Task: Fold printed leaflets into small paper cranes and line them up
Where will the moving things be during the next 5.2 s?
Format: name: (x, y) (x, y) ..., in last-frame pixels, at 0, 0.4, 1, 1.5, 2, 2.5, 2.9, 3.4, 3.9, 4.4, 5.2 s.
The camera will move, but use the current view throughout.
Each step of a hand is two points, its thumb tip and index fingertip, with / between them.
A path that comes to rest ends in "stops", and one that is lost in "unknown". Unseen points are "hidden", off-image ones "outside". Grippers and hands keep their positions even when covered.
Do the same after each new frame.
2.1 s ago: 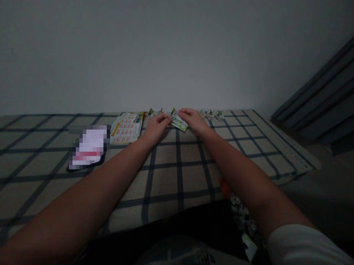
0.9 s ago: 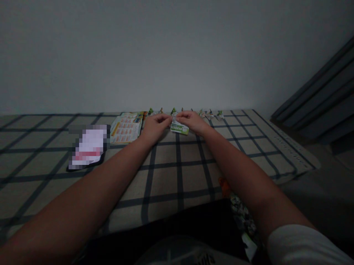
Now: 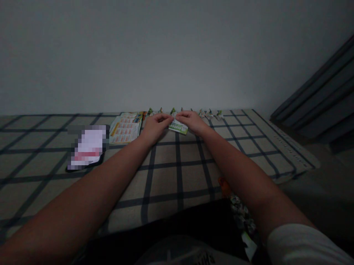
green and white folded leaflet: (178, 126) (178, 127) (178, 125) (176, 118) (175, 123) (176, 126) (175, 121) (174, 119) (175, 125) (175, 121) (175, 121)
left hand: (175, 118)/(172, 120) (175, 119)/(172, 121) (173, 119)/(172, 121) (170, 117)/(168, 122) (173, 118)/(170, 124) (175, 119)/(170, 128) (171, 116)/(171, 120) (175, 118)/(173, 121) (175, 119)/(174, 123) (172, 115)/(173, 118) (173, 115)/(175, 119)

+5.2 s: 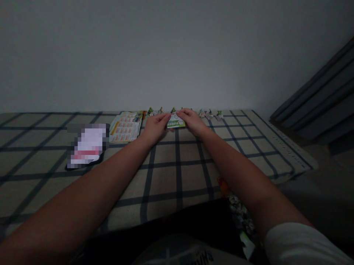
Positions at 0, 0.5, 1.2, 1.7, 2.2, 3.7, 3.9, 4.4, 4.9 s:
green and white folded leaflet: (175, 121) (175, 119) (176, 119) (171, 115) (171, 115) (176, 119) stops
right hand: (174, 112)/(179, 117) (176, 109)/(177, 115) (178, 110)/(177, 112) (170, 126)/(172, 119) (173, 119)/(174, 121) (174, 112)/(183, 119) stops

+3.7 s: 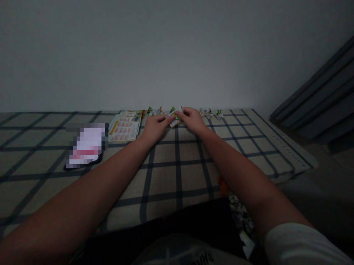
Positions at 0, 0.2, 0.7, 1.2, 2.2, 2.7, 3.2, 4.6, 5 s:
green and white folded leaflet: (175, 119) (175, 118) (175, 116) (175, 118) (178, 123) (175, 114) (175, 113) (170, 108) (172, 110)
left hand: (175, 116)/(173, 123) (173, 115)/(172, 125) (171, 113)/(173, 116) (170, 116)/(170, 122) (173, 122)/(175, 125) (171, 117)/(172, 120) (174, 117)/(173, 123) (167, 113)/(168, 120) (168, 114)/(168, 121)
right hand: (173, 111)/(182, 119) (174, 110)/(180, 118) (176, 107)/(181, 117) (174, 109)/(181, 119) (173, 117)/(175, 117) (173, 112)/(176, 117) (174, 113)/(174, 116) (170, 119)/(173, 121) (170, 118)/(173, 121)

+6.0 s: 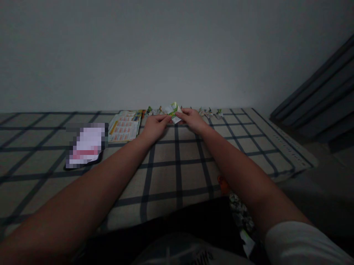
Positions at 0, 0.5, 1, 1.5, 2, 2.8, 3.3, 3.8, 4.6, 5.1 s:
left hand: (172, 116)/(171, 123) (171, 118)/(171, 124) (172, 118)/(173, 122) (167, 114)/(169, 119) (169, 114)/(171, 118) (168, 117)/(170, 112) (172, 118)/(173, 121) (168, 120)/(171, 124) stops
right hand: (174, 114)/(176, 117) (174, 112)/(177, 116) (177, 110)/(182, 115) (173, 112)/(179, 118) (173, 112)/(181, 117) (171, 112)/(178, 117) (170, 115)/(174, 116) (169, 122)/(170, 115) stops

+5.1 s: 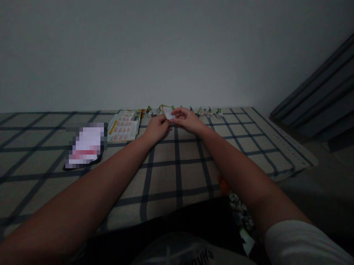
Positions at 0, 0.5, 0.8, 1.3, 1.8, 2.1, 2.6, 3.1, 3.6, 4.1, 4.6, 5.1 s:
left hand: (170, 120)/(172, 124) (171, 117)/(171, 120) (172, 117)/(171, 119) (170, 111)/(168, 120) (170, 111)/(167, 122) (170, 111)/(166, 122) (170, 112)/(167, 122) (169, 111)/(167, 122) (171, 112)/(168, 122) (172, 113)/(169, 121) (173, 115)/(168, 122) (174, 116)/(170, 123)
right hand: (169, 121)/(171, 115) (170, 114)/(170, 117) (172, 112)/(174, 119) (170, 117)/(171, 118) (170, 120)/(173, 121) (170, 120)/(173, 121) (170, 120)/(174, 122) (169, 121)/(174, 120) (170, 122)/(173, 123) (170, 123)/(176, 124) (172, 114)/(175, 117) (173, 114)/(175, 117)

